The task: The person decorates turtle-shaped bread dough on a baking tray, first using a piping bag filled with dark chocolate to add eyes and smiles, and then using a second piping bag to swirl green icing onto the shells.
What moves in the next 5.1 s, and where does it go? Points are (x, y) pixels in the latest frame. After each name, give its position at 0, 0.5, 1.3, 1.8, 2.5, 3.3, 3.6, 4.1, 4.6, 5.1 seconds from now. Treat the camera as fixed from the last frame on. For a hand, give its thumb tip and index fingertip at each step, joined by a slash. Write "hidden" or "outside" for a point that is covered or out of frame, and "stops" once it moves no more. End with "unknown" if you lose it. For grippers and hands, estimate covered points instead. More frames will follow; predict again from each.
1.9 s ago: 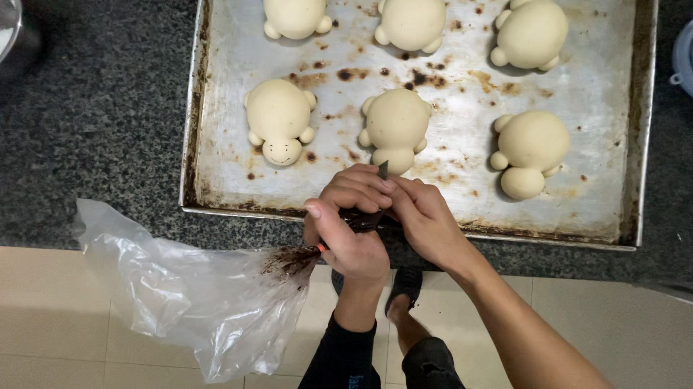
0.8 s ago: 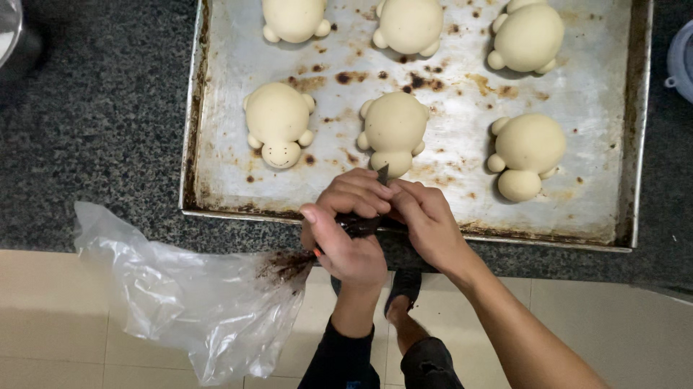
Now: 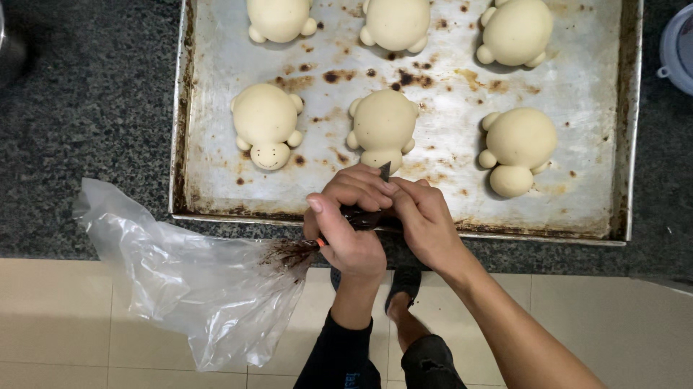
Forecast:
chocolate piping bag: (289, 256) (283, 261) (274, 257) (281, 253) (278, 256) (268, 262) (268, 263) (257, 267) (266, 247) (268, 244)
left hand: (313, 200)/(368, 206) (304, 204)/(364, 210) (301, 204)/(358, 212) (305, 202)/(362, 209) (301, 204)/(359, 211) (288, 210)/(348, 212) (286, 210)/(346, 212) (273, 213)/(338, 211) (286, 197)/(346, 201) (288, 194)/(349, 200)
right hand: (393, 189)/(383, 202) (393, 193)/(383, 206) (390, 193)/(389, 209) (393, 195)/(388, 205) (386, 194)/(385, 209) (376, 194)/(371, 200) (375, 192)/(368, 198) (376, 186)/(378, 206) (376, 186)/(369, 200) (375, 186)/(367, 199)

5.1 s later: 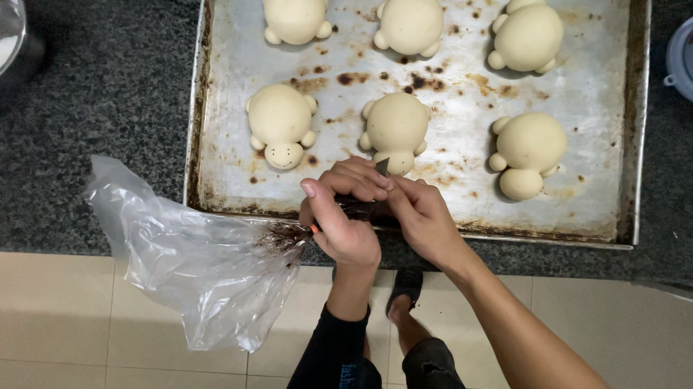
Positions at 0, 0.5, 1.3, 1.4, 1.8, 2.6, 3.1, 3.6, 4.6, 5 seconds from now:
chocolate piping bag: (285, 238) (282, 240) (301, 238) (301, 238) (302, 237) (292, 272) (423, 329) (506, 310) (497, 281) (495, 278)
left hand: (306, 189)/(364, 197) (304, 190)/(361, 196) (328, 183)/(383, 198) (330, 183)/(383, 198) (329, 183)/(382, 198) (320, 214)/(379, 219) (466, 276)/(519, 285) (540, 254)/(567, 253) (530, 225)/(562, 237) (527, 222)/(560, 238)
right hand: (386, 186)/(377, 198) (385, 185)/(376, 199) (403, 188)/(386, 193) (402, 188)/(386, 191) (400, 186)/(388, 195) (419, 188)/(401, 198) (554, 230)/(526, 232) (541, 223)/(525, 232) (534, 215)/(515, 227) (536, 217)/(517, 223)

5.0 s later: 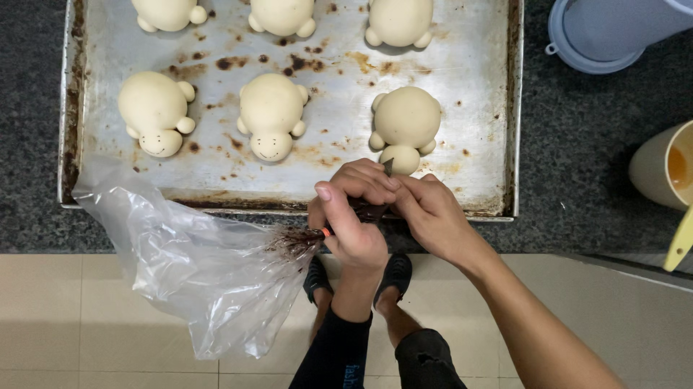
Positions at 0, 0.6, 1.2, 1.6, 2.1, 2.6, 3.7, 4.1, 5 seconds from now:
chocolate piping bag: (295, 242) (306, 246) (311, 244) (305, 250) (292, 254) (299, 246) (292, 248) (288, 251) (279, 255)
left hand: (319, 186)/(374, 202) (331, 193)/(388, 206) (338, 190)/(389, 206) (332, 198)/(388, 209) (317, 207)/(375, 217) (323, 197)/(383, 213) (316, 201)/(373, 214) (310, 203)/(368, 214) (301, 205)/(361, 209)
right hand: (392, 185)/(385, 193) (409, 191)/(404, 204) (409, 193)/(404, 206) (408, 193)/(404, 208) (406, 202)/(407, 216) (405, 199)/(404, 213) (398, 200)/(397, 214) (393, 199)/(393, 216) (390, 193)/(390, 210)

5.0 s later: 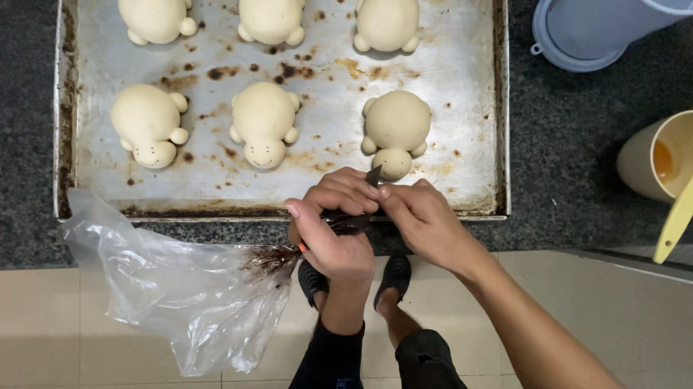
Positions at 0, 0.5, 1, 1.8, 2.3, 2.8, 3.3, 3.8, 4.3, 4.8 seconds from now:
chocolate piping bag: (271, 259) (278, 233) (279, 230) (288, 240) (298, 225) (300, 224) (301, 224) (176, 291) outside outside
left hand: (291, 208)/(352, 209) (296, 184)/(359, 193) (299, 181)/(361, 192) (311, 187)/(373, 201) (328, 174)/(383, 191) (329, 172)/(383, 191) (328, 173)/(384, 190) (150, 243)/(254, 246) outside outside
right hand: (382, 192)/(383, 209) (389, 186)/(371, 193) (389, 186)/(369, 191) (398, 191)/(388, 202) (405, 190)/(390, 203) (403, 191)/(390, 202) (404, 191)/(397, 207) (411, 188)/(404, 211) (53, 271)/(61, 234) outside

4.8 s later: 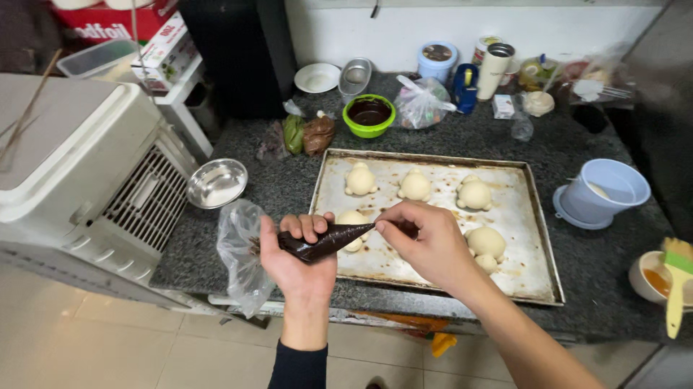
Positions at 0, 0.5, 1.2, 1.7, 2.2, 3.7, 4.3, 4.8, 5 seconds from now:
chocolate piping bag: (287, 244) (335, 201) (474, 154) (543, 129) (545, 112) stops
light blue plastic tub: (604, 191) (604, 191) (618, 185) (586, 204) (659, 177) (573, 198) (462, 64) (422, 26) (428, 38)
light blue round lid: (580, 210) (580, 210) (580, 210) (580, 210) (592, 206) (588, 184) (474, 50) (428, 4) (432, 11)
left hand: (262, 217)/(291, 239) (383, 175)/(407, 214) (534, 159)/(523, 151) (563, 140)/(549, 130) (585, 227)/(582, 180) (554, 185)/(547, 190) (444, 62)/(441, 65) (413, 19)/(409, 24) (410, 23)/(409, 30)
right hand: (381, 227)/(382, 225) (436, 225)/(441, 236) (654, 169)/(647, 170) (616, 207)/(621, 215) outside/(691, 197) (609, 199)/(597, 207) (537, 102)/(522, 112) (506, 88)/(496, 97) (504, 91)/(493, 101)

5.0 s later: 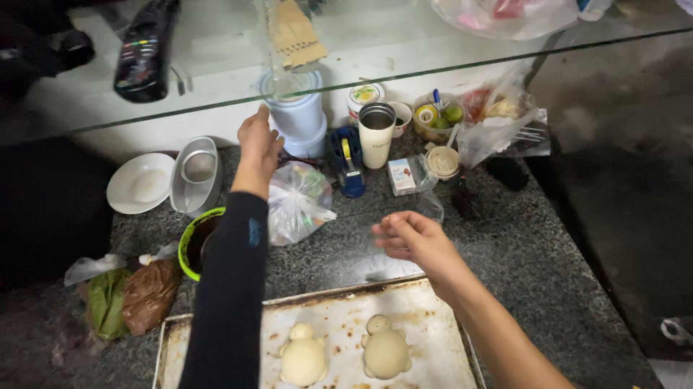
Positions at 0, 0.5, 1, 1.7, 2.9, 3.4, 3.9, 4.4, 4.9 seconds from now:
green bowl of chocolate: (202, 244) (202, 244) (221, 234) (292, 59) (297, 89) (297, 89) (297, 89) (297, 89) hidden
green icing piping bag: (107, 301) (107, 301) (107, 301) (107, 301) (107, 301) (107, 301) (107, 301) (107, 301) (134, 282)
left hand: (266, 107)/(270, 112) (185, 258)/(182, 267) (204, 249)/(206, 255) (273, 76)/(278, 86) outside outside outside outside (142, 270)/(117, 266)
right hand: (395, 217)/(385, 226) (323, 242)/(315, 249) (316, 246)/(310, 253) (388, 214)/(375, 221) outside outside outside (211, 367)/(211, 360) (249, 326)/(247, 324)

